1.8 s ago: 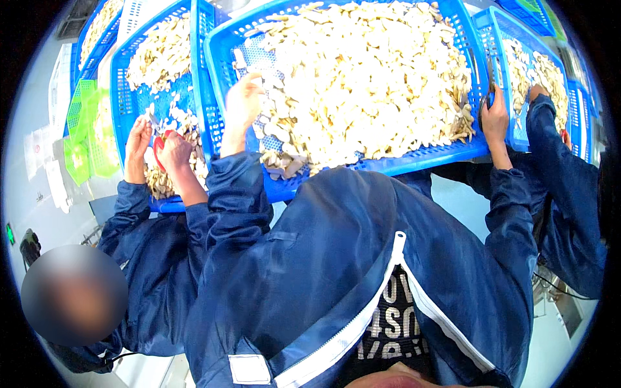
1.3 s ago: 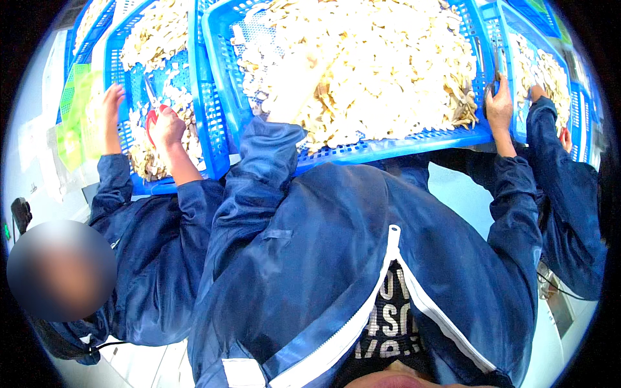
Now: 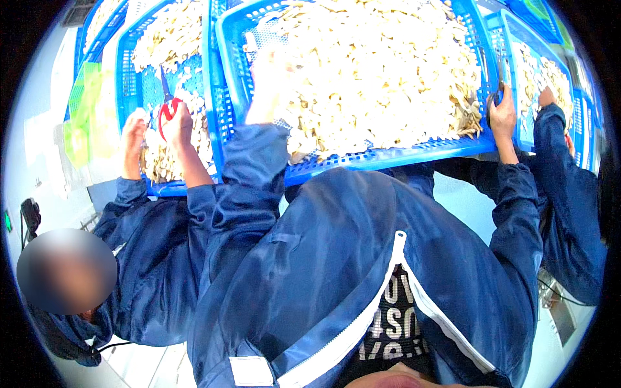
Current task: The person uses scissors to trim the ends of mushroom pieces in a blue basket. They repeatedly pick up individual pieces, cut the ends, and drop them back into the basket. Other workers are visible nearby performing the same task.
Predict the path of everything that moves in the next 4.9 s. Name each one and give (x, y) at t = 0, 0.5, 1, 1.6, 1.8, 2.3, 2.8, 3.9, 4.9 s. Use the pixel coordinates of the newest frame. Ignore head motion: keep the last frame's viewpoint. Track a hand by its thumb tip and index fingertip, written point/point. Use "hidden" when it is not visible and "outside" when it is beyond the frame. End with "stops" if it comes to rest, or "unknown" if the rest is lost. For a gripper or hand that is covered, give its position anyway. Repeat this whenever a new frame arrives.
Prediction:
left hand: (289, 60)/(288, 52) (346, 78)/(355, 59) (300, 74)/(297, 57) (260, 31)/(254, 17) (285, 24)/(281, 10) (346, 55)/(364, 52) (292, 21)/(289, 10) (315, 116)/(332, 107) (289, 111)/(290, 101)

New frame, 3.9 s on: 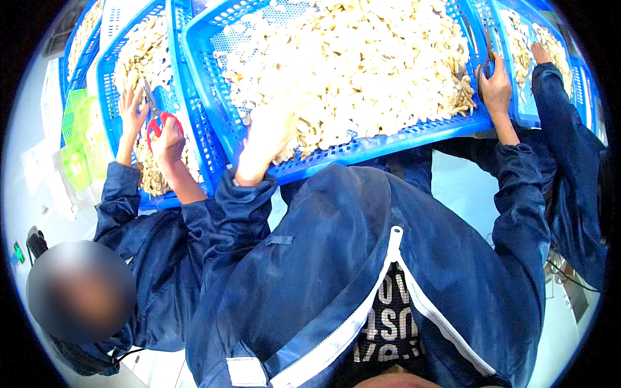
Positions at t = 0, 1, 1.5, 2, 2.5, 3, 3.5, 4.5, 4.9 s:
black-handled scissors: (488, 54) (488, 58) (489, 53) (488, 54) (490, 53) (491, 53) (491, 54) (516, 69) (366, 126)
left hand: (295, 111)/(312, 99) (270, 108)/(270, 98) (289, 84)/(291, 60) (341, 133)/(346, 116) (259, 112)/(252, 103) (275, 117)/(266, 97) (262, 111)/(258, 105) (270, 96)/(266, 92) (299, 102)/(304, 99)
right hand: (480, 65)/(495, 52) (479, 62)/(494, 50) (478, 61)/(492, 48) (480, 61)/(493, 48) (479, 63)/(495, 50) (481, 62)/(495, 51) (481, 64)/(495, 51) (500, 65)/(510, 57) (359, 144)/(358, 122)

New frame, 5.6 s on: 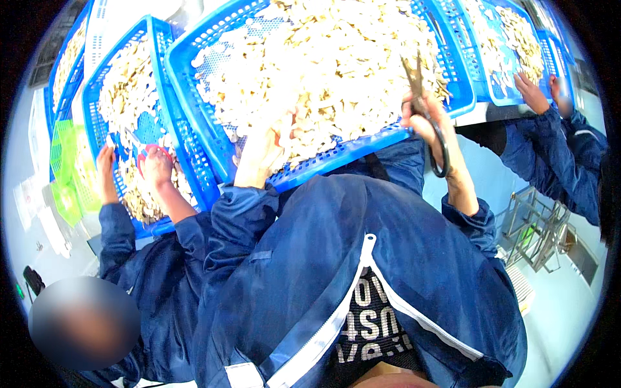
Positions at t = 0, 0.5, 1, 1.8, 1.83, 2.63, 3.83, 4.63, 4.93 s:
black-handled scissors: (422, 109) (446, 126) (442, 124) (458, 125) (454, 120) (441, 122) (405, 133) (465, 123) (459, 131)
handful of pale mushroom slices: hidden hidden hidden hidden hidden hidden hidden (333, 109) outside
left hand: (284, 104)/(292, 106) (330, 77)/(318, 78) (353, 75)/(359, 58) (374, 29)/(366, 28) (374, 28)/(363, 29) (344, 86)/(338, 66) (364, 104)/(360, 110) (334, 92)/(344, 97) outside
right hand: (406, 121)/(406, 99) (432, 134)/(434, 123) (433, 136)/(435, 124) (447, 131)/(448, 119) (445, 129)/(446, 116) (429, 133)/(429, 116) (399, 147)/(398, 132) (452, 123)/(466, 108) (447, 127)/(458, 115)

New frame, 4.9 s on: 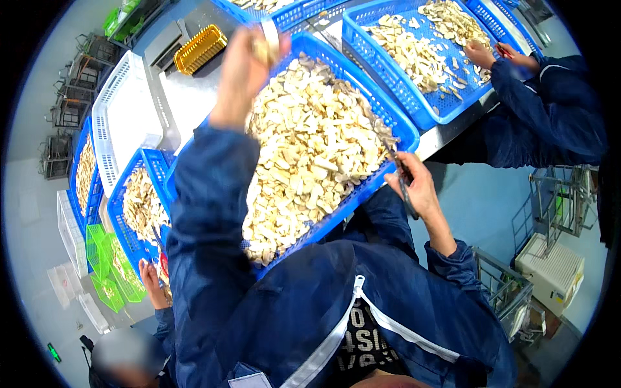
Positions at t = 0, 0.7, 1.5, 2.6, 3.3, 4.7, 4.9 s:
black-handled scissors: (401, 175) (384, 140) (384, 141) (383, 147) (309, 190) (325, 150) (319, 159)
left hand: (255, 31)/(269, 31) (271, 128)/(247, 119) (250, 159)/(235, 147) (230, 160)/(232, 159) (271, 182)/(267, 181) (255, 159)/(254, 158) (259, 167)/(258, 165)
right hand: (386, 178)/(396, 159) (379, 152)/(381, 133) (382, 151)/(383, 131) (375, 151)/(382, 129) (308, 206)/(308, 200) (324, 167)/(320, 154) (315, 173)/(314, 164)

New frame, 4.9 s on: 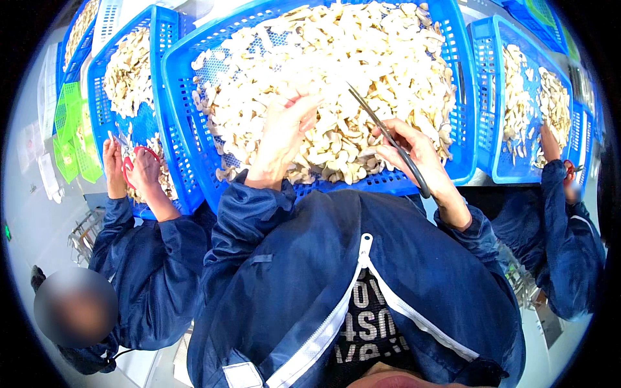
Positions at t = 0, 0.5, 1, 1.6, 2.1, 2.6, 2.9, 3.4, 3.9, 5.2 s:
black-handled scissors: (388, 136) (383, 133) (403, 130) (396, 131) (385, 143) (382, 142) (375, 143) (376, 146) (392, 143) (400, 137)
left hand: (317, 97)/(318, 94) (319, 108)/(321, 102) (277, 121)/(281, 131) (272, 133)/(279, 118) (227, 109)/(229, 104) (272, 140)/(262, 140) (272, 143)/(266, 141) (301, 140)/(295, 114) (283, 32)/(273, 20) (330, 94)/(324, 92)
right hand: (376, 148)/(378, 135) (373, 148)/(375, 139) (390, 151)/(388, 126) (383, 149)/(385, 129) (378, 154)/(383, 141) (374, 159)/(378, 137) (369, 163)/(374, 138) (368, 161)/(372, 139) (385, 159)/(392, 136) (387, 153)/(392, 126)

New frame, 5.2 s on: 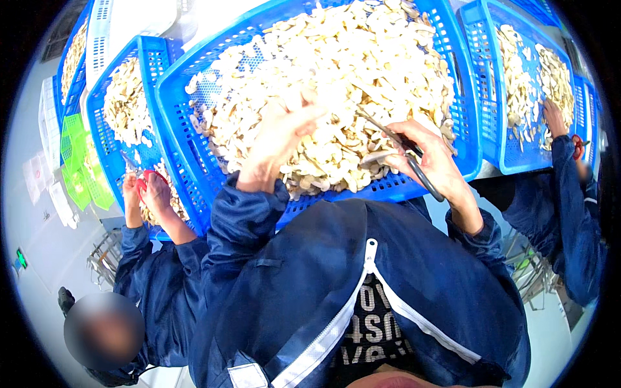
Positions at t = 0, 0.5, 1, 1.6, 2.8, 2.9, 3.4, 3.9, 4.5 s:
black-handled scissors: (399, 142) (402, 150) (421, 138) (423, 137) (401, 138) (410, 136) (420, 131) (442, 133) (450, 137)
left hand: (322, 107)/(315, 106) (345, 130)/(341, 132) (323, 28)/(316, 21) (295, 45)/(290, 43) (341, 110)/(340, 112) (319, 115)/(325, 118) (301, 50)/(302, 34) (286, 101)/(308, 101) (300, 28)/(302, 26)
right hand: (387, 159)/(390, 130) (397, 168)/(397, 157) (409, 158)/(412, 133) (411, 156)/(415, 132) (394, 153)/(394, 144) (400, 151)/(398, 142) (408, 150)/(408, 130) (431, 149)/(430, 130) (438, 151)/(438, 133)

